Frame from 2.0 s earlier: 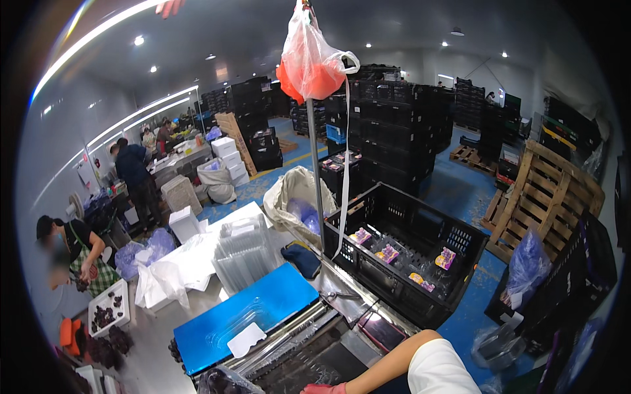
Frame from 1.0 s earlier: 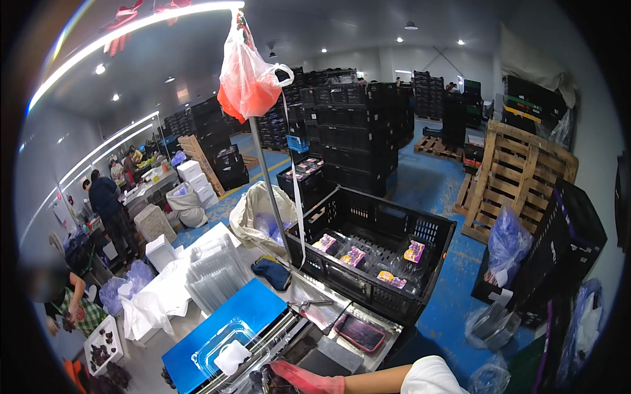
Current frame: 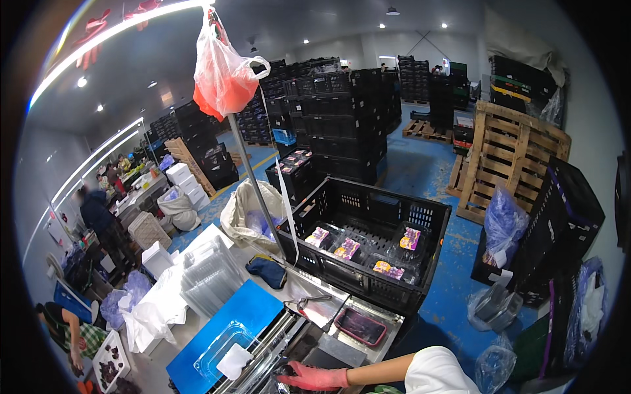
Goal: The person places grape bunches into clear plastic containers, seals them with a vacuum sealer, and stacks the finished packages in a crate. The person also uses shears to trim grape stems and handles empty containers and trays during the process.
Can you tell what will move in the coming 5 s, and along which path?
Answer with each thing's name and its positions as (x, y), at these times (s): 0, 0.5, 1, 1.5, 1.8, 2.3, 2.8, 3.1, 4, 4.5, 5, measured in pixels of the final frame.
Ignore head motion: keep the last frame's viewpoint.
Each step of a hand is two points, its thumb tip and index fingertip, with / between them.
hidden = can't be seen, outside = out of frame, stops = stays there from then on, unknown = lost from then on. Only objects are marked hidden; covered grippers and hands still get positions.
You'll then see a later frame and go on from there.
clear clamshell container with purple label: (264, 370) (265, 370) (266, 371) (268, 373) (267, 376) (268, 381) (270, 382) (269, 388) outside (296, 391) outside
dark grape bunch on clear tray: (296, 384) (298, 384) (300, 384) (305, 387) (303, 385) (305, 391) (304, 392) outside outside (293, 393) outside
right hand: (279, 378)/(291, 375) (279, 374)/(290, 372) (277, 372)/(295, 370) (283, 380)/(290, 363) (280, 375)/(287, 363) (297, 378)/(287, 369) (300, 381)/(288, 371) (278, 370)/(274, 353) (330, 382)/(328, 374) (329, 384)/(324, 381) (325, 389)/(327, 389)

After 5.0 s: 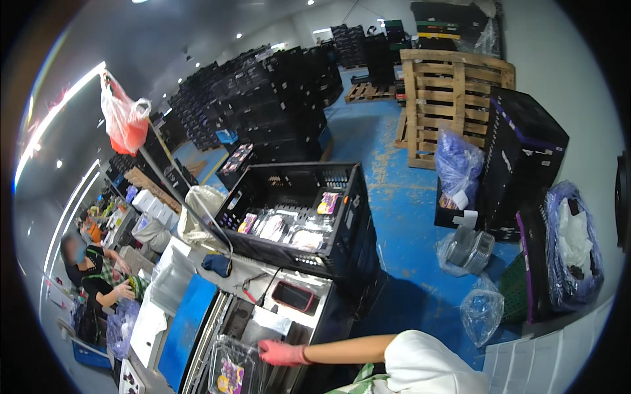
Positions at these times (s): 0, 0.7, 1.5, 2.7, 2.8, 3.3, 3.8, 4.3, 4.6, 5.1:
clear clamshell container with purple label: (238, 370) (350, 314) outside hidden hidden hidden hidden hidden hidden hidden
dark grape bunch on clear tray: (238, 372) outside outside hidden hidden hidden hidden hidden hidden hidden
dark grape bunch on clear tray: (178, 388) (178, 388) (178, 388) (178, 388) (178, 388) (178, 388) (178, 388) (194, 393) outside outside
left hand: outside (368, 331)/(371, 324) outside unknown
right hand: (262, 358)/(266, 359) (373, 324)/(371, 322) (372, 374)/(373, 372) outside outside outside (232, 371)/(232, 368) (206, 377)/(204, 374) outside outside

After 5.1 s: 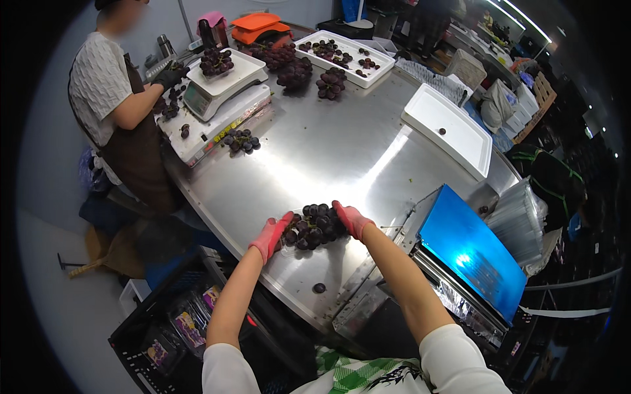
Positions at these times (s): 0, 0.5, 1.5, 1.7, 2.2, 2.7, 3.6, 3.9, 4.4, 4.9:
dark grape bunch on clear tray: (313, 227) (320, 226) (496, 274) (491, 278) stops
left hand: (291, 214)/(284, 221) (292, 208)/(285, 210) (498, 251)/(482, 248) (488, 249)/(475, 252) (461, 279)/(452, 260) (426, 327)/(421, 320) (430, 336)/(429, 326) (427, 335)/(424, 327) (414, 333)/(431, 327) (414, 337)/(428, 332)
right hand: (333, 204)/(340, 214) (341, 201)/(339, 218) (515, 273)/(502, 276) (513, 280)/(498, 285) (504, 323)/(506, 315) (501, 343)/(497, 335) (488, 348)/(486, 339) (471, 342)/(474, 333) (469, 353)/(471, 345) (468, 353)/(470, 345)

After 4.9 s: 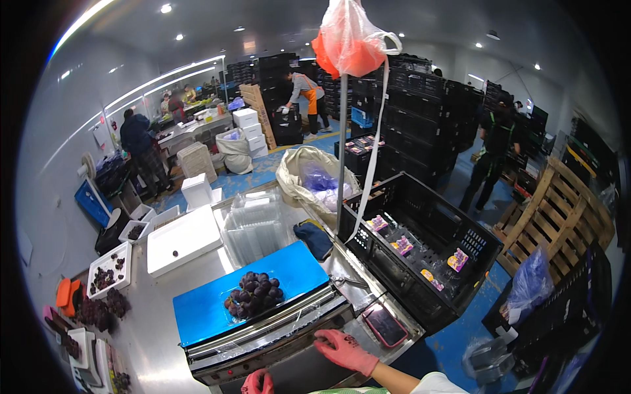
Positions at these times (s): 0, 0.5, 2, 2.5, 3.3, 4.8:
sheet of clear cling film: hidden hidden (268, 336) (271, 336) (262, 338) (257, 301)
left hand: (268, 384)/(267, 373) (272, 385)/(271, 373) (246, 366)/(237, 363) (225, 349)/(212, 358) (175, 349)/(187, 352) (219, 297)/(227, 305)
right hand: (317, 345)/(318, 336) (316, 347)/(317, 336) (331, 323)/(332, 315) (319, 307)/(334, 302) (362, 290)/(352, 292) (280, 267)/(280, 275)

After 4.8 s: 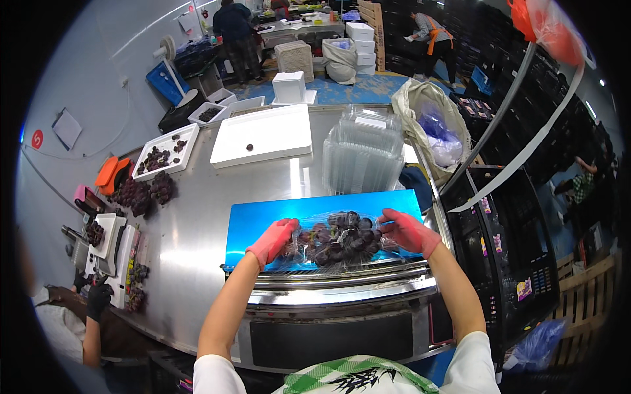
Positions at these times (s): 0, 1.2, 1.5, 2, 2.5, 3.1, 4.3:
dark grape bunch on clear tray: (337, 239) (340, 323) (339, 346) (339, 345) (334, 342) (347, 355) hidden
sheet of clear cling film: (337, 242) (339, 316) (339, 336) (338, 338) (331, 334) (341, 339) hidden
left hand: (293, 223)/(298, 234) (288, 295)/(294, 303) (294, 325)/(297, 327) (279, 331)/(283, 323) (291, 326)/(294, 318) (294, 327)/(297, 313) (289, 285)/(293, 268)
right hand: (381, 214)/(376, 222) (387, 282)/(378, 288) (382, 311)/(376, 313) (407, 309)/(399, 305) (369, 315)/(368, 306) (399, 304)/(358, 314) (355, 156)/(357, 153)

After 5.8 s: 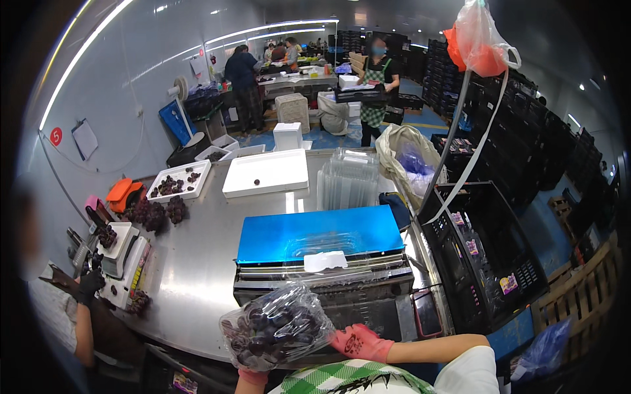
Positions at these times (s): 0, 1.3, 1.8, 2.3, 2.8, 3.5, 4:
dark grape bunch on clear tray: (276, 327) (338, 323) stops
clear clamshell container with purple label: (333, 294) (331, 290) (328, 288) (328, 288) (329, 293) (332, 322) (335, 320)
sheet of clear cling film: (276, 325) (338, 321) (331, 323) (332, 322) (333, 321) hidden hidden
left hand: (249, 327)/(257, 307) (295, 316)/(296, 316) (297, 319)/(294, 317) (301, 318)/(295, 312) (291, 337)/(301, 351) (295, 348)/(298, 354) (297, 351)/(301, 350)
right hand: (342, 346)/(338, 341) (375, 306)/(374, 296) (356, 308)/(374, 318) (351, 303)/(366, 303) (377, 254)/(373, 251) (378, 340)/(379, 338) (379, 345)/(381, 341)

